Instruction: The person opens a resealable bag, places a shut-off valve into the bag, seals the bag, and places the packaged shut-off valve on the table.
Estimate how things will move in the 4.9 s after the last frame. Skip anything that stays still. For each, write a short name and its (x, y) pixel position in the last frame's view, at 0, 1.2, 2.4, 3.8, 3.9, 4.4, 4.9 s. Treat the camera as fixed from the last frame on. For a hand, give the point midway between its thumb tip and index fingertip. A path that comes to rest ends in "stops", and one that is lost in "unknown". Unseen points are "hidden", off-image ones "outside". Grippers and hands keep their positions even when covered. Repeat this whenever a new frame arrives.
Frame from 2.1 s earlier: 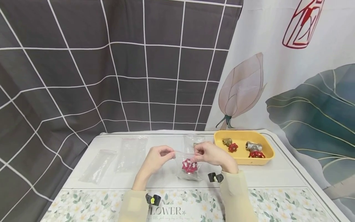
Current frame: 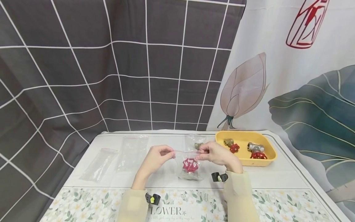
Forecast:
clear zip bag containing a red-handled valve: (190, 166) (190, 166) (190, 163) (174, 145) (173, 143) (169, 145) (169, 146)
left hand: (177, 154) (181, 154) (188, 165) (174, 141) (172, 140) (168, 141) (167, 143)
right hand: (204, 158) (205, 158) (198, 162) (181, 140) (179, 139) (176, 141) (175, 142)

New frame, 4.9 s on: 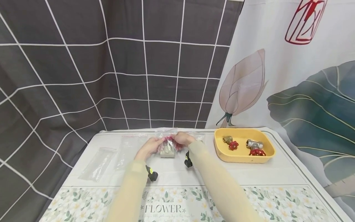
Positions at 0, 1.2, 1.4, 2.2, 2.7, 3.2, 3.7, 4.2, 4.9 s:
large clear resealable bag: (129, 151) (129, 151) (129, 151) (129, 151) (132, 152) (138, 150) (164, 155) (176, 156) (180, 158)
left hand: (166, 141) (162, 139) (157, 139) (124, 141) (124, 150) (131, 143) (158, 145) (172, 148) (175, 147)
right hand: (174, 141) (177, 138) (177, 138) (171, 134) (162, 139) (164, 140) (180, 135) (188, 143) (190, 145)

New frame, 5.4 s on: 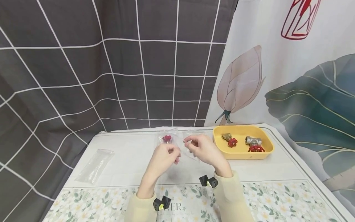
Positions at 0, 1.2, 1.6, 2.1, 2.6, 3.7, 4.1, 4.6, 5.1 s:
silver shut-off valve with red handwheel: (255, 144) (255, 144) (255, 144) (255, 144) (255, 144) (254, 145) (253, 145) (249, 144) (247, 143)
left hand: (181, 155) (176, 166) (181, 158) (181, 153) (180, 153) (178, 151) stops
right hand: (186, 144) (194, 144) (192, 145) (193, 145) (221, 133) unknown

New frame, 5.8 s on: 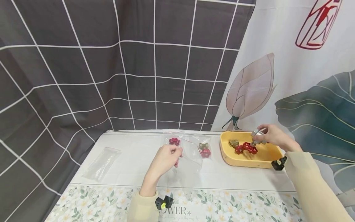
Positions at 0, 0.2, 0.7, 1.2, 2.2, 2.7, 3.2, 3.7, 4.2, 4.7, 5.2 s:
silver shut-off valve with red handwheel: (254, 142) (251, 136) (236, 132) (219, 134) (201, 148) (193, 155) (189, 155) (184, 167) (185, 173) stops
left hand: (184, 154) (184, 154) (185, 154) (187, 154) (188, 158) (189, 157) (189, 155) (188, 153) (185, 151) (182, 150) (175, 147)
right hand: (257, 137) (254, 130) (243, 126) (230, 128) (203, 140) (195, 146) (191, 149) (188, 153) (195, 153) (199, 161) (199, 156)

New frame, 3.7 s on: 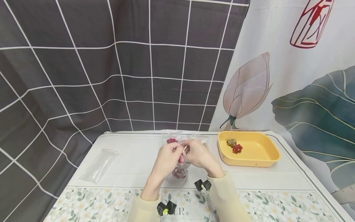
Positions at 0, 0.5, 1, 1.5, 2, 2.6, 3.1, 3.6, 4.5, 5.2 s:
large clear resealable bag: (181, 168) (183, 166) (182, 165) (182, 164) (182, 163) (187, 161) stops
silver shut-off valve with red handwheel: (180, 167) (181, 172) (180, 172) (181, 174) (183, 171) (188, 169) (192, 167) stops
left hand: (185, 153) (182, 151) (179, 150) (172, 147) (172, 151) (176, 150) (176, 148) (176, 147) (180, 148) (180, 148)
right hand: (185, 153) (192, 152) (196, 161) (196, 156) (200, 155) (206, 151) (205, 146) (202, 145) (182, 148) (182, 149)

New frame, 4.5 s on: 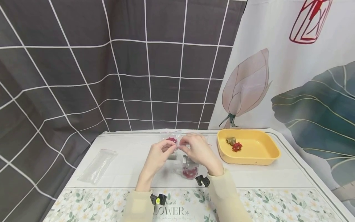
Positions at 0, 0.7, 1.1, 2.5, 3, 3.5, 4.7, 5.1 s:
right hand: (180, 147) (180, 148) (181, 149) (189, 152) (189, 152) (191, 152) (194, 152) (197, 152)

